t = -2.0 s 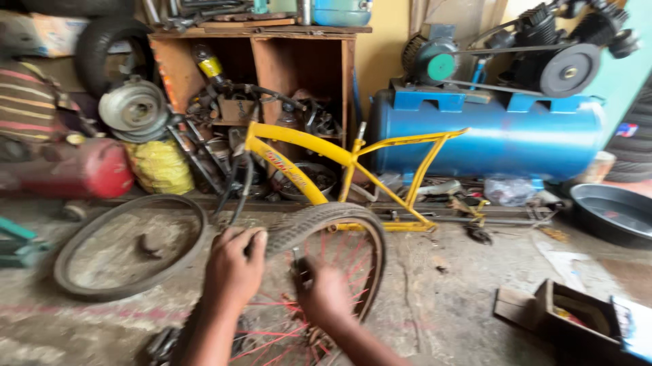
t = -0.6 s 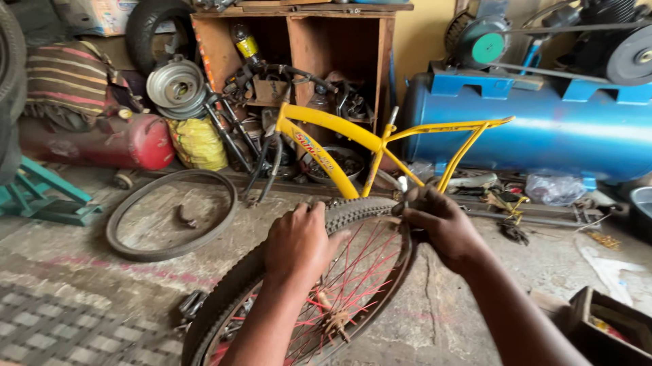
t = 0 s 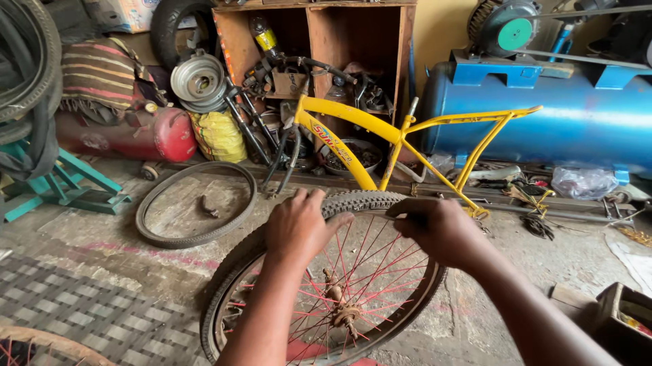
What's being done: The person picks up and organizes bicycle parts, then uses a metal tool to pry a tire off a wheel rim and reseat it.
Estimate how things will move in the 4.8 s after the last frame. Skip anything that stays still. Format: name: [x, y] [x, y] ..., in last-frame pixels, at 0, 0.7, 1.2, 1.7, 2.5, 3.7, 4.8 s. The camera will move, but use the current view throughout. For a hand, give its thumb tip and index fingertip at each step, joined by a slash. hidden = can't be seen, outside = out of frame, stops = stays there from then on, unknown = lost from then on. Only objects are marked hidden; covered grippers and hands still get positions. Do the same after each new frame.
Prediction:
bicycle wheel with red spokes and black tire: [328, 287] [325, 300] [315, 298] [315, 298] [316, 299] [319, 296] [331, 301]
metal tire lever tool: [392, 216] [365, 218] [355, 224] [350, 224] [355, 206] [333, 234] [397, 220]
left hand: [353, 216]/[317, 192] [349, 229]/[319, 220] [332, 223]/[307, 222] [326, 216]/[302, 209] [338, 228]/[314, 224] [315, 257]/[290, 207] [361, 231]/[335, 200]
right hand: [397, 224]/[395, 215] [374, 212]/[377, 210] [355, 222]/[356, 225] [360, 227]/[356, 222] [363, 215]/[364, 211] [349, 244]/[344, 235] [400, 224]/[399, 218]

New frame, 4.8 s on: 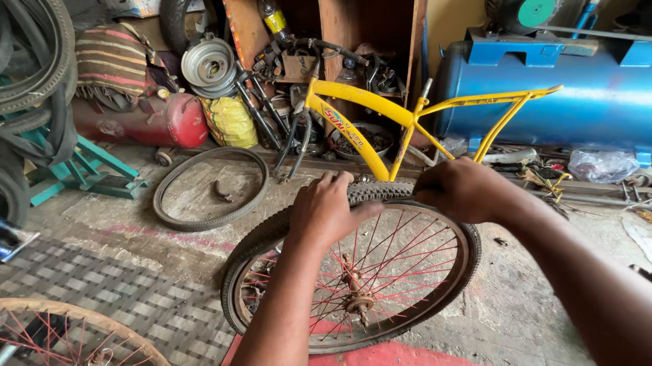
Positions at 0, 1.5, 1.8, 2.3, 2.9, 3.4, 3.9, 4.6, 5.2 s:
bicycle wheel with red spokes and black tire: [351, 272] [340, 266] [336, 267] [341, 268] [354, 262] [354, 262] [354, 259] [338, 268] [331, 263]
metal tire lever tool: [416, 193] [360, 202] [403, 222] [421, 194] [397, 188] [391, 182] [360, 204] [414, 194] [424, 177]
left hand: [380, 205]/[354, 175] [347, 210]/[310, 175] [332, 199]/[308, 176] [365, 197]/[342, 187] [367, 189]/[340, 167] [368, 189]/[338, 189] [354, 193]/[333, 158] [319, 205]/[290, 179] [358, 187]/[336, 165]
right hand: [420, 197]/[417, 192] [360, 204]/[361, 211] [396, 231]/[396, 223] [419, 202]/[423, 197] [403, 191]/[411, 190] [395, 191]/[407, 196] [360, 207]/[353, 212] [432, 212]/[425, 206] [436, 183]/[434, 171]

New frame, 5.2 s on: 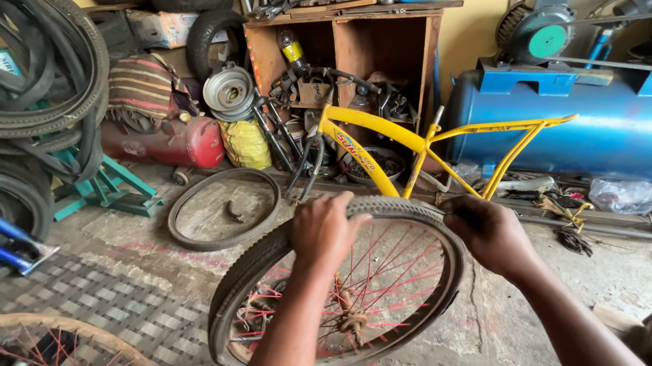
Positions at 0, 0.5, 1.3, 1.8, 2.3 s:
bicycle wheel with red spokes and black tire: [339, 295] [354, 291] [358, 293] [351, 293] [340, 305]
metal tire lever tool: [438, 209] [409, 215] [377, 233] [396, 237] [416, 240]
left hand: [369, 218]/[349, 194] [375, 216]/[344, 189] [375, 237]/[347, 204] [353, 229]/[324, 204] [392, 242]/[361, 202]
right hand: [450, 216]/[449, 204] [415, 215]/[414, 213] [377, 246]/[370, 241] [397, 273]/[385, 263] [433, 251]/[426, 246]

